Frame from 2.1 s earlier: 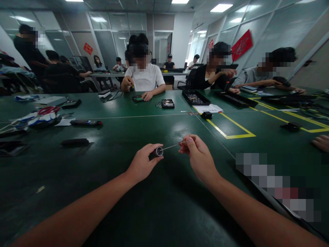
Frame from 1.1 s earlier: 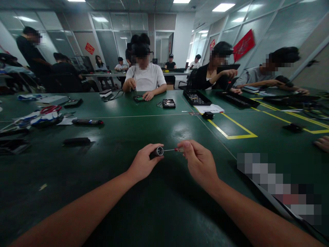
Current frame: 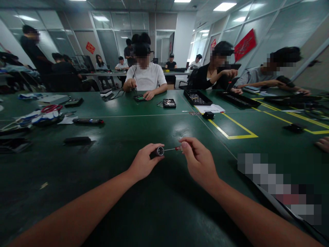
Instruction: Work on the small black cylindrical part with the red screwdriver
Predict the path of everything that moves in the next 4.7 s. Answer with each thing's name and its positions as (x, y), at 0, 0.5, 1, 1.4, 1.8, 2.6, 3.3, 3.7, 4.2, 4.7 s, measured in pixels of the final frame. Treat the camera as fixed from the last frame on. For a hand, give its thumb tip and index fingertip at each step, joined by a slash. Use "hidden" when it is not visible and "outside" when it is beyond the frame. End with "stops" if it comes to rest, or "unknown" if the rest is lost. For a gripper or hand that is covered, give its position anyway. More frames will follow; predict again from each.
red-handled screwdriver: (177, 149) (177, 149) (177, 148) (178, 145) (179, 144) (177, 149) (177, 146) (182, 144) (179, 144) (179, 144)
right hand: (182, 143)/(178, 143) (182, 144)/(177, 144) (182, 143)/(179, 141) (185, 138)/(181, 143) (186, 136)/(183, 140) (183, 140)/(178, 147) (183, 143)/(179, 142) (188, 135)/(186, 141) (187, 137)/(183, 140) (187, 139)/(183, 141)

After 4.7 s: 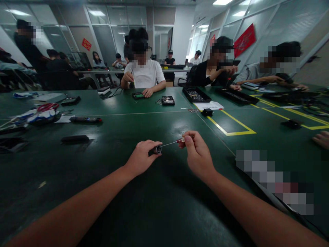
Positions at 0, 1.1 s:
right hand: (186, 135)/(182, 138) (192, 132)/(188, 135)

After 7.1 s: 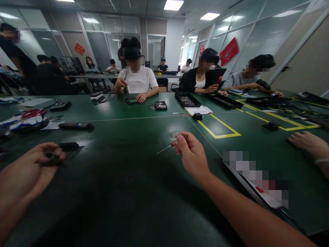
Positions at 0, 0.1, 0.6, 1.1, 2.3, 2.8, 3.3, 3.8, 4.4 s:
red-handled screwdriver: (172, 145) (173, 144) (173, 142) (170, 146) (166, 150) (167, 149) (166, 148) (171, 144) (166, 148)
black cylinder with silver rim: (51, 158) (82, 153) (146, 154) (149, 155) (150, 155) (149, 155) (151, 155) (150, 151) (149, 152)
left hand: (64, 158)/(68, 147) (83, 156)/(86, 145) (152, 160)/(151, 149) (154, 161)/(155, 151) (153, 159)/(155, 149) (153, 158)/(155, 149) (154, 159)/(156, 149) (151, 155)/(154, 145) (152, 156)/(155, 147)
right hand: (178, 136)/(174, 138) (177, 136)/(174, 139) (176, 137)/(174, 135) (177, 140)/(174, 140) (172, 146)/(168, 145) (172, 145)/(168, 143) (172, 145)/(167, 145) (179, 135)/(176, 139) (169, 145)/(168, 146)

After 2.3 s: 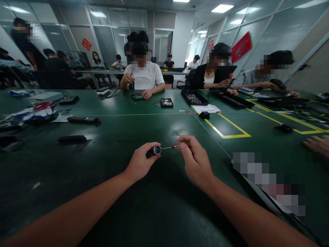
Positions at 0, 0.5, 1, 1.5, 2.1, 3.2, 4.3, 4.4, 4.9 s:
red-handled screwdriver: (174, 147) (175, 146) (174, 145) (178, 141) (174, 145) (174, 145) (176, 144) (176, 144) (180, 140)
black cylinder with silver rim: (156, 151) (155, 151) (157, 152) (156, 147) (156, 149) (156, 149) (154, 148) (154, 148) (153, 145)
left hand: (159, 155)/(161, 145) (159, 155)/(161, 146) (160, 155)/(162, 146) (157, 151)/(160, 142) (158, 152)/(161, 143) (158, 153)/(161, 143) (156, 152)/(159, 142) (156, 152)/(159, 142) (156, 148)/(157, 138)
right hand: (181, 143)/(175, 142) (180, 143)/(176, 140) (180, 142)/(175, 142) (188, 133)/(183, 137) (177, 142)/(175, 143) (178, 141)/(176, 143) (181, 140)/(178, 142) (181, 140)/(179, 142) (185, 137)/(183, 138)

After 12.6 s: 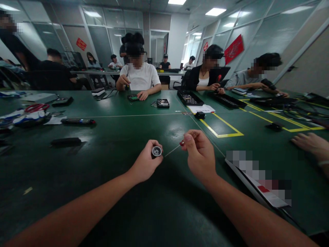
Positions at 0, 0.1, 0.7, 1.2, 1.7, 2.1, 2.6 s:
red-handled screwdriver: (181, 144) (179, 144) (173, 144) (172, 144) (172, 149) stops
right hand: (185, 134)/(183, 138) (185, 136)/(182, 137) (177, 140)/(175, 140) (175, 141)/(174, 140) (176, 142)/(170, 145) (175, 142)/(171, 149) (174, 143)/(172, 146)

